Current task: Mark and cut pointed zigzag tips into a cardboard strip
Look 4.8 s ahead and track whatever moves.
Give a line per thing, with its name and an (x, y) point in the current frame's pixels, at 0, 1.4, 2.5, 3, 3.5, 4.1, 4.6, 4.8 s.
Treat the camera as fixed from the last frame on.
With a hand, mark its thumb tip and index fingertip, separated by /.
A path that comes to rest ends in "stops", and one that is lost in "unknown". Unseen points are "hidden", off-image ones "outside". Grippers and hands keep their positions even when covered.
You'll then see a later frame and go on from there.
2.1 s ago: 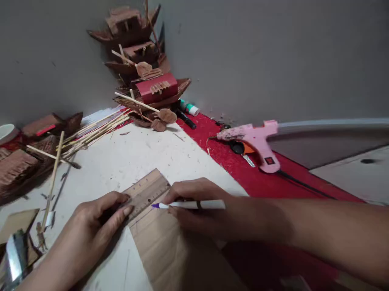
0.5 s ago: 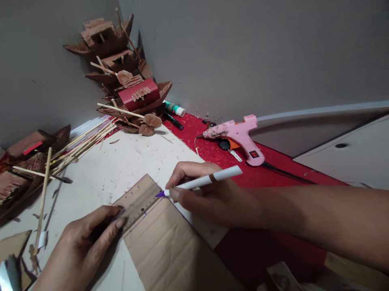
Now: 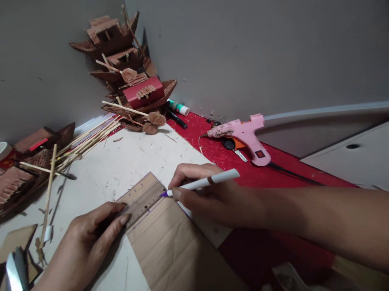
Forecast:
white marker with purple tip: (201, 184) (194, 196) (188, 198) (188, 197) (200, 192) (201, 189) (201, 192) (200, 193)
clear plastic ruler: (128, 214) (128, 215) (127, 215) (127, 216) (112, 228) (100, 238) (98, 244) (100, 244)
left hand: (128, 220)/(130, 217) (127, 220)/(130, 216) (126, 219)/(129, 217) (126, 220)/(129, 218) (109, 233)/(111, 231) (95, 246)/(97, 239) (98, 248)/(98, 243) (98, 249)/(98, 242)
right hand: (176, 195)/(180, 200) (178, 205)/(171, 211) (173, 206)/(169, 211) (173, 207)/(169, 211) (171, 202)/(173, 210) (168, 201)/(175, 208) (170, 203)/(173, 212) (170, 206)/(174, 213)

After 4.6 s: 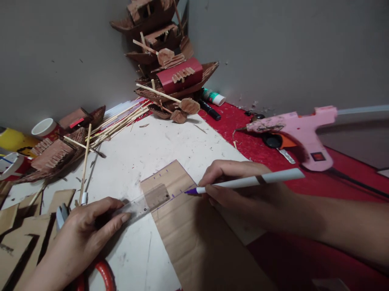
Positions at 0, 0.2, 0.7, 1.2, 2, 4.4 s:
white marker with purple tip: (244, 183) (243, 183) (238, 185) (231, 192) (214, 216) (232, 160)
clear plastic ruler: (126, 213) (127, 214) (123, 217) (123, 217) (125, 215) (161, 208)
right hand: (204, 188)/(206, 197) (204, 192)/(207, 199) (200, 192)/(205, 199) (202, 194)/(191, 194) (194, 220)/(179, 214) (208, 165)/(191, 151)

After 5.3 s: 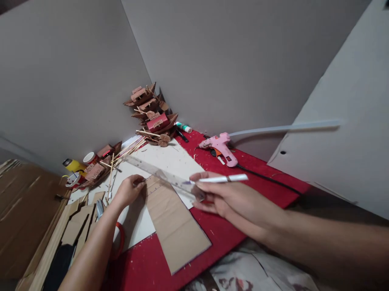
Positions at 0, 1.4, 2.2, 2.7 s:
white marker with purple tip: (215, 179) (242, 181) (196, 184) (199, 195)
clear plastic ruler: (163, 176) (172, 167) (162, 210) (166, 209)
wide cardboard strip with pen marks: (173, 222) (167, 195) (191, 204) (191, 204)
left hand: (147, 182)/(146, 177) (136, 217)/(130, 218) (144, 231)/(143, 210) (169, 237)/(161, 205)
right hand: (196, 182)/(193, 177) (210, 180)/(208, 177) (182, 193)/(180, 197) (186, 193)/(182, 197)

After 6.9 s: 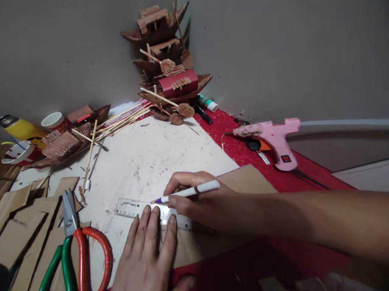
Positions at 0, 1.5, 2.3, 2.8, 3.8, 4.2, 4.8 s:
white marker with purple tip: (187, 192) (177, 189) (188, 190) (199, 196) (234, 179) (223, 189) (219, 185)
clear plastic ruler: (163, 215) (165, 217) (164, 217) (164, 217) (166, 229) (167, 230) (166, 249)
left hand: (181, 267)/(173, 218) (182, 270)/(174, 219) (179, 265)/(173, 219) (179, 265)/(174, 218) (186, 269)/(177, 231) (177, 264)/(171, 226) (170, 264)/(161, 233)
right hand: (171, 201)/(167, 203) (171, 198)/(170, 204) (186, 203)/(187, 208) (192, 206)/(199, 210) (205, 180)/(191, 183) (206, 198)/(188, 183) (213, 199)/(197, 181)

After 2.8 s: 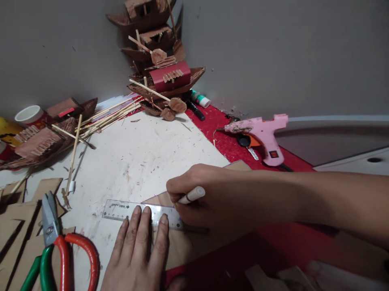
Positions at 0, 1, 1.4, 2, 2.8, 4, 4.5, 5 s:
white marker with purple tip: (190, 196) (227, 178) (215, 188) (211, 183) (209, 190) (244, 165) (215, 158) (202, 158)
clear plastic ruler: (156, 217) (158, 231) (158, 231) (157, 252) (163, 240) (167, 226) (179, 234) (191, 205)
wide cardboard strip with pen marks: (201, 226) (201, 226) (201, 226) (202, 216) (211, 222) (189, 255) (181, 242) (179, 237)
left hand: (171, 266)/(165, 218) (178, 270)/(168, 233) (168, 266)/(162, 227) (161, 267)/(151, 235) (159, 253)/(150, 243) (192, 253)/(154, 224) (181, 214)/(164, 211) (177, 205)/(158, 194)
right hand: (183, 207)/(190, 211) (197, 180)/(182, 182) (198, 198)/(179, 183) (205, 197)/(189, 179) (207, 198)/(196, 184) (220, 157)/(199, 162) (199, 157)/(189, 147) (190, 157)/(182, 144)

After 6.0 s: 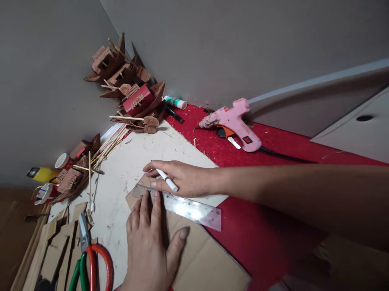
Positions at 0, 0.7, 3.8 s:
white marker with purple tip: (165, 179) (179, 201) (184, 211)
clear plastic ruler: (176, 205) (167, 202) (159, 212)
wide cardboard strip with pen marks: (182, 242) (183, 243) (171, 224)
left hand: (178, 228)/(158, 194) (150, 216)/(124, 195) unknown
right hand: (150, 187)/(142, 174) (188, 204)/(166, 198) (189, 216)/(160, 214)

